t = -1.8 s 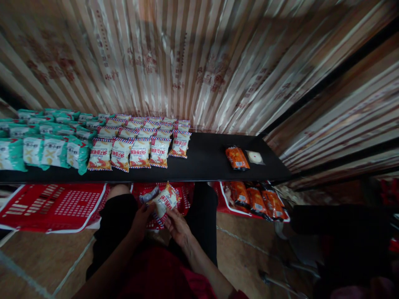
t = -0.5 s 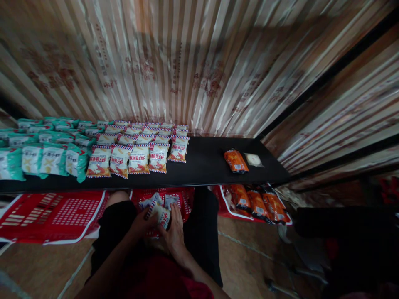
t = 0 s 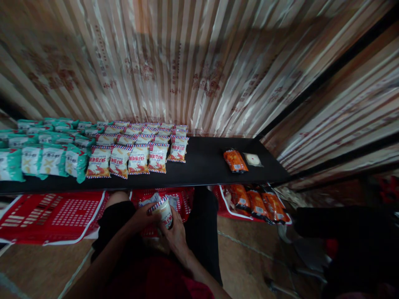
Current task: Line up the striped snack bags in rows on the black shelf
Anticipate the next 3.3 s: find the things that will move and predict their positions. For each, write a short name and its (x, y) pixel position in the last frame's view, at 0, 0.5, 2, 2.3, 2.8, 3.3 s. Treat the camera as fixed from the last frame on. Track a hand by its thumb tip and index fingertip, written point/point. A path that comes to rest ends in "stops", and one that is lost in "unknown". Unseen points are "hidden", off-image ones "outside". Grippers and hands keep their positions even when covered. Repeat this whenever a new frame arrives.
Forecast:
striped white and orange snack bag: (163, 212) (167, 205) (182, 175) (186, 167) (184, 159) (180, 157)
left hand: (161, 215)/(160, 207) (162, 209)/(161, 206) (175, 185)/(175, 178) (177, 182)/(178, 172) stops
right hand: (161, 221)/(169, 206) (166, 213)/(173, 202) (182, 184)/(185, 178) (186, 175)/(188, 170) (183, 167)/(186, 164) (180, 165)/(182, 161)

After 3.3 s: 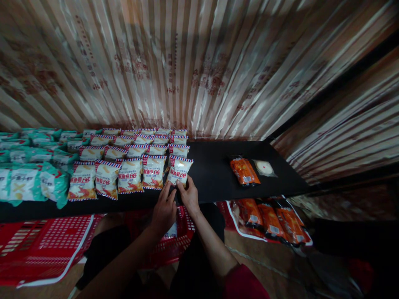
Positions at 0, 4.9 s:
left hand: (173, 202)/(177, 190) (157, 251)/(165, 238)
right hand: (179, 181)/(182, 175) (171, 224)/(165, 228)

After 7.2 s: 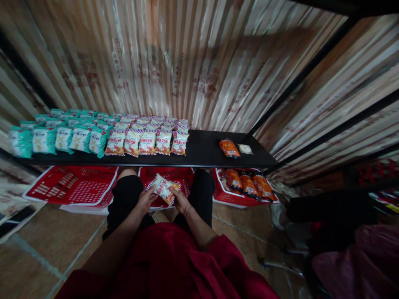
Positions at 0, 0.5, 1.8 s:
striped white and orange snack bag: (164, 189) (162, 189) (158, 178)
right hand: (170, 188)/(168, 188) (168, 189)/(167, 189) (164, 183)/(162, 176)

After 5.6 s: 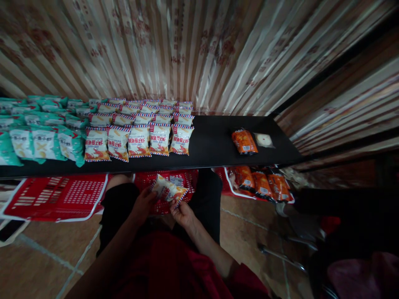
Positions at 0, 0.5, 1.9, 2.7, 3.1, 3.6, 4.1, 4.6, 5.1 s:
striped white and orange snack bag: (169, 191) (168, 190) (187, 160) (184, 148) (185, 143) stops
left hand: (158, 192)/(156, 187) (160, 194)/(158, 191) (180, 168)/(176, 157) (177, 169)/(179, 160) (179, 165)/(181, 156) (176, 164)/(180, 155) (175, 165)/(178, 158) (175, 163)/(181, 154) (179, 156)/(188, 148)
right hand: (172, 199)/(176, 198) (174, 202)/(174, 202) (188, 168)/(190, 164) (184, 156)/(190, 147) (186, 151)/(188, 147) (184, 150)/(187, 146) (182, 150)/(184, 148) (184, 152)/(188, 145) (200, 132)/(199, 130)

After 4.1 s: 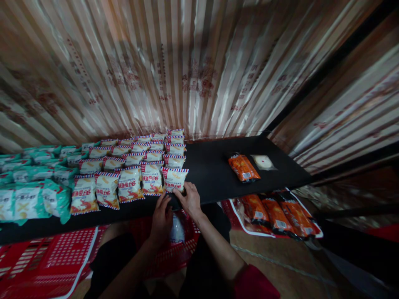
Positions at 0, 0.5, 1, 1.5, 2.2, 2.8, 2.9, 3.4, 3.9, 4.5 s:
left hand: (169, 207)/(172, 199) (168, 208)/(173, 196) (172, 197)/(181, 187) (170, 195)/(181, 186) (174, 195)/(181, 185) (175, 196)/(181, 185) (174, 196)/(181, 184) (173, 195)/(181, 184) stops
right hand: (175, 189)/(178, 185) (177, 192)/(181, 181) (192, 166)/(191, 162) (184, 154)/(181, 152) (185, 151)/(183, 149) (180, 149)/(181, 152) (180, 148)/(181, 151) (183, 154)/(184, 160) (180, 154)/(183, 159) (183, 180)/(183, 174)

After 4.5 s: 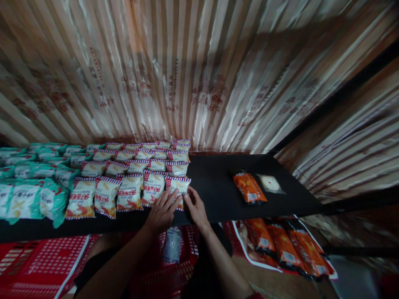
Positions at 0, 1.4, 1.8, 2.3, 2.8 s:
right hand: (185, 195)/(185, 187) (200, 157)/(196, 155) (192, 155)/(186, 156) (195, 158)/(192, 157) (192, 219)/(189, 210)

